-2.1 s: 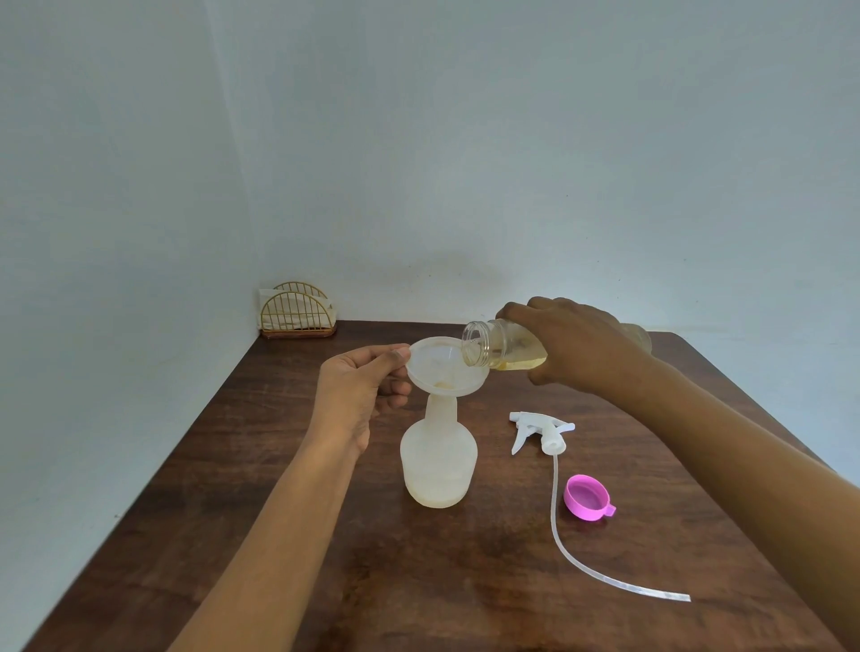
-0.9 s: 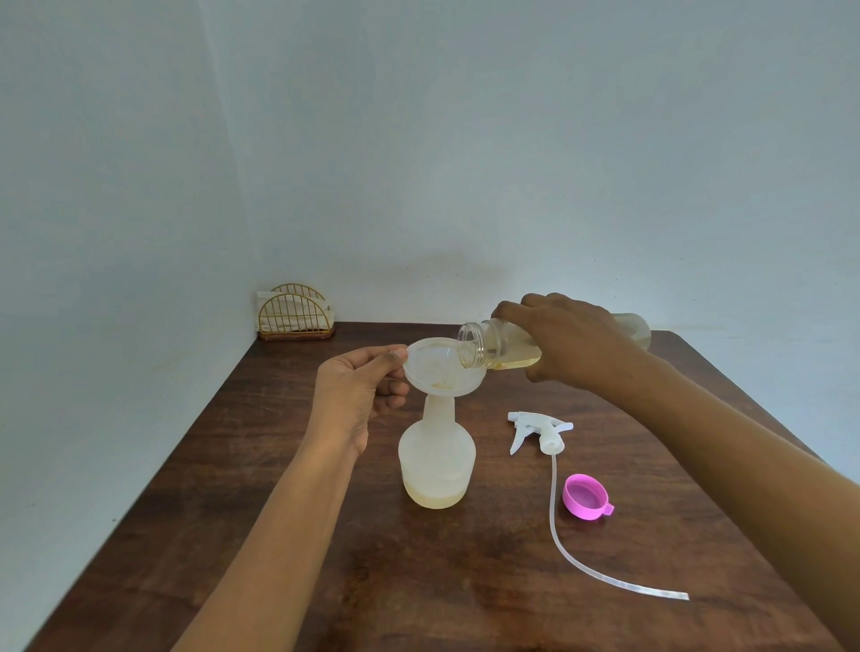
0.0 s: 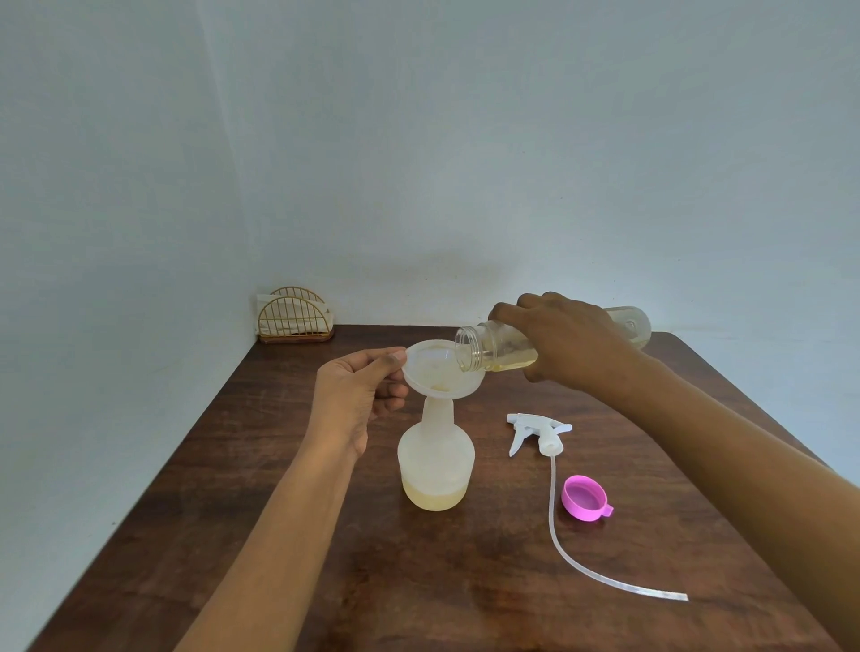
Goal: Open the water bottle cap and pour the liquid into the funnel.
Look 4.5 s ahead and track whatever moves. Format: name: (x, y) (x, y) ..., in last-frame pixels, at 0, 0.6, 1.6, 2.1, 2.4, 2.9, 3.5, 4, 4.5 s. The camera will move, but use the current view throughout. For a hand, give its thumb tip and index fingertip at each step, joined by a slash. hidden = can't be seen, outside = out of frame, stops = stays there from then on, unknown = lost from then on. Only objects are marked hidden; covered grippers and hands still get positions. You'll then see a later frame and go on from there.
clear water bottle: (535, 343) (534, 341) (534, 339) (534, 338) (534, 336) (532, 334) (536, 353) (564, 394) (568, 409)
right hand: (519, 360)/(490, 307) (519, 359)/(490, 306) (523, 355)/(491, 307) (521, 354)/(489, 306) (522, 350)/(488, 304) (523, 345)/(486, 302) (521, 373)/(499, 321) (537, 412)/(541, 366) (529, 420)/(535, 370)

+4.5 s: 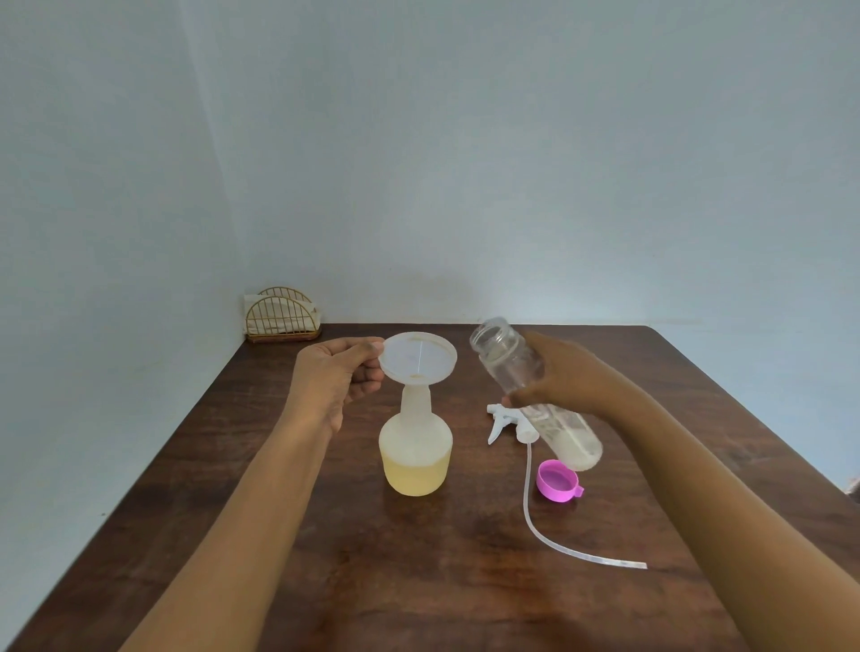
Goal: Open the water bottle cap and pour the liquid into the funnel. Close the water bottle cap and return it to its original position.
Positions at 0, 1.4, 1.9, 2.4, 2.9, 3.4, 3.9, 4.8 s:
clear water bottle: (536, 394) (358, 467) (372, 471) (348, 480) (347, 484) (342, 488) (346, 489) (338, 494)
pink bottle cap: (558, 481) hidden (531, 462) (341, 372) (339, 406) (329, 409) (331, 436) (324, 423)
left hand: (380, 342)/(383, 341) (403, 473)/(348, 398) (411, 476)/(364, 404) (384, 481)/(348, 419) (384, 481)/(348, 421) (380, 487)/(344, 429) (376, 493)/(347, 425) (374, 494)/(346, 432)
right hand: (499, 405)/(506, 359) (468, 443)/(467, 414) (524, 466)/(532, 445) (325, 390)/(351, 343) (339, 429)/(311, 377) (343, 432)/(292, 395) (272, 428)/(360, 405) (305, 425)/(304, 413)

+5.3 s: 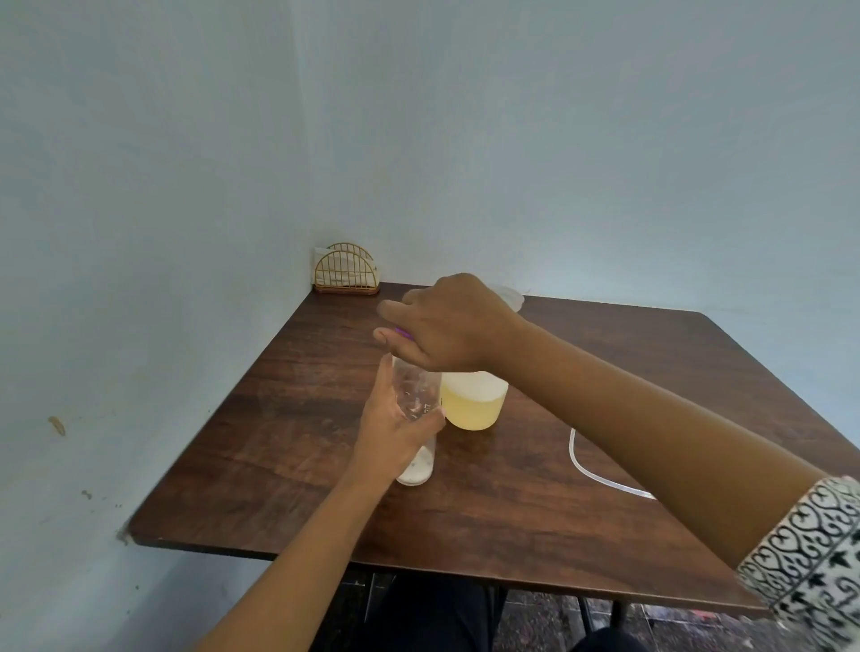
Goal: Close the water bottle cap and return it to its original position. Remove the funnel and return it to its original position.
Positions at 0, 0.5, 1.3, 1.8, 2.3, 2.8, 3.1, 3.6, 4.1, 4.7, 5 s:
clear water bottle: (417, 402) (409, 400) (376, 249) (401, 247) stops
pink bottle cap: (406, 333) (410, 326) (382, 201) (406, 206) (400, 203) stops
white plastic funnel: (505, 298) (505, 298) (505, 298) (505, 298) (505, 298) (505, 298) (492, 306) (484, 303) (484, 306) (508, 270) (497, 295)
left hand: (447, 407)/(424, 349) (452, 407)/(418, 337) (353, 322)/(341, 307) (358, 330)/(347, 313) (351, 330)/(343, 318) (453, 346)/(445, 319) (509, 354)/(493, 338) (501, 358)/(484, 342) stops
right hand: (370, 325)/(393, 314) (459, 373)/(455, 338) (354, 273)/(380, 260) (383, 267)/(407, 256) (350, 246)/(382, 228) (435, 265)/(414, 265) (455, 286)/(444, 289) (495, 271)/(507, 280) (506, 270)/(517, 281) (525, 255)/(536, 266) (522, 267)/(533, 276)

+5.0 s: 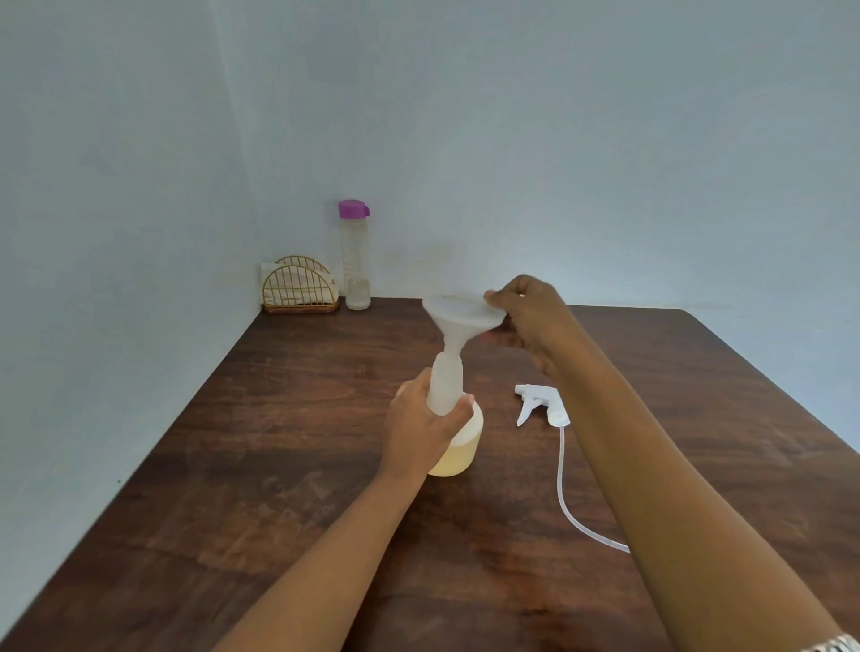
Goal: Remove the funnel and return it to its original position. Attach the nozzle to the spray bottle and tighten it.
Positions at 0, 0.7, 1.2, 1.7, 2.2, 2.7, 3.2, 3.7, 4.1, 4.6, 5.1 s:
white plastic funnel: (462, 319) (465, 317) (453, 278) (437, 338) (425, 375) (422, 373) (394, 305) (400, 300) stops
white spray nozzle with tube: (543, 399) (543, 399) (543, 399) (543, 399) (543, 399) (543, 399) (543, 399) (543, 399) (543, 399) (544, 400) (568, 319)
left hand: (470, 391)/(449, 372) (470, 389)/(448, 369) (472, 397)/(450, 367) (341, 371)/(334, 357) (341, 369)/(334, 357) (342, 369)/(335, 353) (345, 367)/(334, 345) (345, 368)/(333, 348) (342, 371)/(344, 355) (601, 530)/(618, 573) (546, 434)/(549, 427)
right hand: (489, 285)/(503, 296) (489, 294)/(501, 304) (480, 258)/(479, 264) (405, 319)/(415, 316) (385, 346)/(397, 342) (423, 389)/(433, 362) (399, 314)/(406, 294) (404, 305)/(421, 282) (525, 367)/(521, 366) (544, 406)/(573, 396) (561, 330)/(559, 338)

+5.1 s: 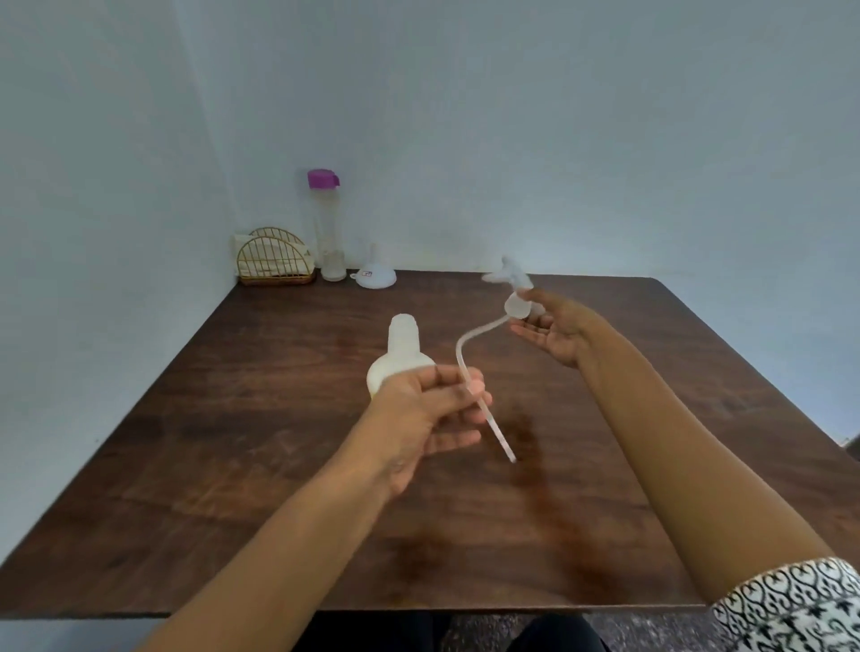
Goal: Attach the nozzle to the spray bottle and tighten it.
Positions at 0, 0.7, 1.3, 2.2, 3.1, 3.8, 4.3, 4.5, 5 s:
translucent spray bottle body: (400, 363) (400, 363) (409, 388) (413, 389) stops
white spray nozzle with tube: (515, 282) (559, 225) (434, 237) (398, 296) (400, 299) (401, 290) (403, 290) (415, 300) (418, 294)
left hand: (480, 386)/(485, 380) (397, 281)/(405, 269) (421, 355)/(411, 318) (418, 366)/(412, 345) (420, 367)/(412, 348) (420, 363)/(413, 344) stops
right hand: (516, 295)/(516, 303) (531, 242)/(534, 241) (430, 271)/(445, 253) (402, 330)/(403, 314) (403, 334)/(402, 317) (403, 337)/(404, 306) (396, 326)/(400, 312) (384, 322)/(414, 313) (392, 324)/(412, 305)

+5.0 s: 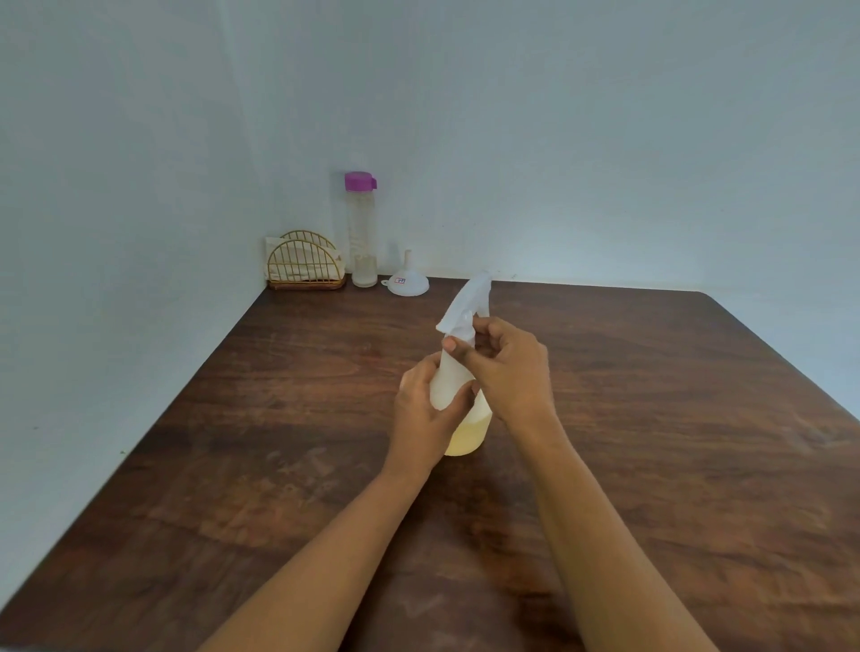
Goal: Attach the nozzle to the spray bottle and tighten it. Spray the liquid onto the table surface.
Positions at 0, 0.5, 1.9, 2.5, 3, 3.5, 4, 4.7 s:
translucent spray bottle body: (461, 407) (462, 406) (668, 534) (715, 564) (703, 560) (716, 545) (544, 332) (474, 266)
white spray nozzle with tube: (466, 304) (476, 301) (594, 379) (585, 423) (575, 419) (577, 416) (531, 237) (472, 209)
left hand: (477, 381)/(456, 356) (490, 410)/(450, 352) (396, 431)/(383, 400) (394, 431)/(383, 401) (395, 431)/(382, 404) (392, 430)/(383, 401) (540, 364)/(507, 300) (494, 276)/(462, 251)
right hand: (443, 337)/(462, 316) (447, 336)/(468, 330) (572, 419)/(559, 413) (575, 457)/(575, 456) (559, 445)/(560, 446) (565, 444)/(565, 441) (522, 275)/(504, 276) (465, 243)/(476, 234)

